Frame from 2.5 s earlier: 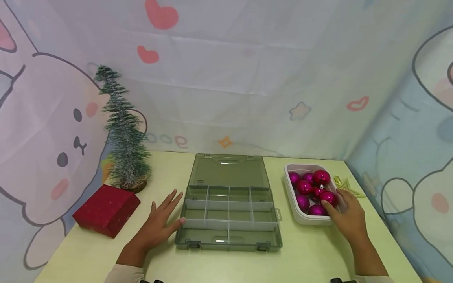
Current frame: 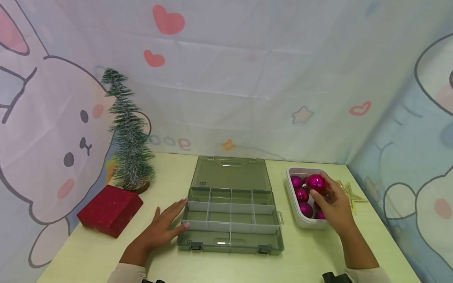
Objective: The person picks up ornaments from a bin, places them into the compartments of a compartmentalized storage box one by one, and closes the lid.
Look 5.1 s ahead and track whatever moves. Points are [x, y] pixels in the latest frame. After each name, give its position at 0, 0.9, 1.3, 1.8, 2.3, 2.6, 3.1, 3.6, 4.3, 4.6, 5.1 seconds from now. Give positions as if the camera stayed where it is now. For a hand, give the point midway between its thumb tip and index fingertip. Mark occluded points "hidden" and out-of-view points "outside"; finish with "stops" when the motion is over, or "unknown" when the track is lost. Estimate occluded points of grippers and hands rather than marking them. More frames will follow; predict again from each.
shiny magenta ball ornament: [316, 182] [280, 178] [261, 181] [234, 180] [212, 181] [203, 186] [201, 192] [199, 196] stops
right hand: [309, 179] [274, 175] [258, 178] [232, 177] [211, 180] [204, 183] [201, 188] [201, 190] [217, 182] [232, 180] [265, 178]

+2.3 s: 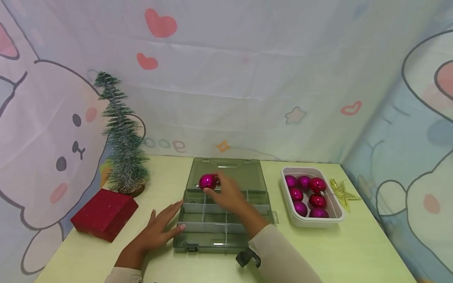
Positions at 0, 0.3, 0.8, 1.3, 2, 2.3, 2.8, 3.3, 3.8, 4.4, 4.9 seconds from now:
shiny magenta ball ornament: [207, 182] [199, 187] [196, 193] [194, 198] stops
right hand: [207, 181] [199, 185] [196, 190] [196, 191] [212, 183] [227, 181] [260, 178] [289, 176] [312, 176] [311, 178] [309, 180]

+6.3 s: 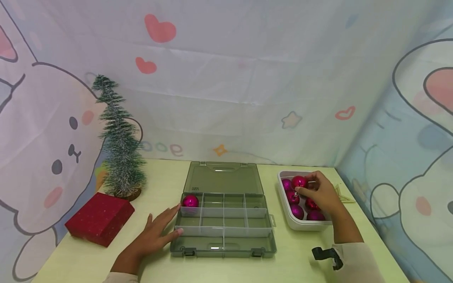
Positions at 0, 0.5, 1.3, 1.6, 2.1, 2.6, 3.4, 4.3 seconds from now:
shiny red ball ornament: [299, 183] [285, 185] [253, 188] [244, 189] [230, 191] [217, 193] [214, 199] [212, 203]
right hand: [293, 180] [278, 181] [251, 186] [242, 186] [228, 188] [216, 191] [213, 196] [222, 191]

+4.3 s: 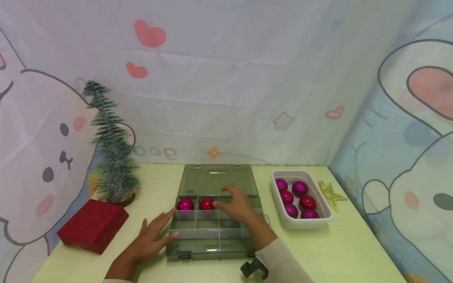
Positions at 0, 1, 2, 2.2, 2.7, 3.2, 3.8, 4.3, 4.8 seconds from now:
right hand: [217, 193] [255, 181] [281, 182] [282, 182] [282, 184] [281, 188] [282, 190] [281, 192] [283, 187]

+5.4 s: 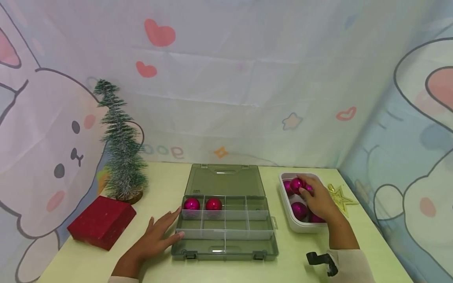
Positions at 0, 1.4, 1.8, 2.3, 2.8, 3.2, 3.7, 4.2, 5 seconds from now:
shiny magenta ball ornament: [298, 185] [264, 183] [253, 187] [240, 195] [237, 197] [236, 202] [236, 204] stops
right hand: [292, 179] [261, 180] [251, 183] [241, 191] [238, 194] [236, 197] [236, 198] [236, 197] [256, 185]

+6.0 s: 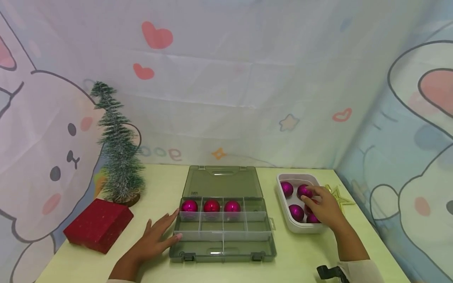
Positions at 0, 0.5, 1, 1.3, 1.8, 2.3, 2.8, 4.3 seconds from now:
shiny red ball ornament: [311, 206] [313, 205] [312, 203] [307, 203] [304, 203] [304, 200] [306, 192] [267, 192]
right hand: [297, 190] [302, 195] [299, 196] [298, 195] [297, 196] [297, 197] [301, 189] [266, 190]

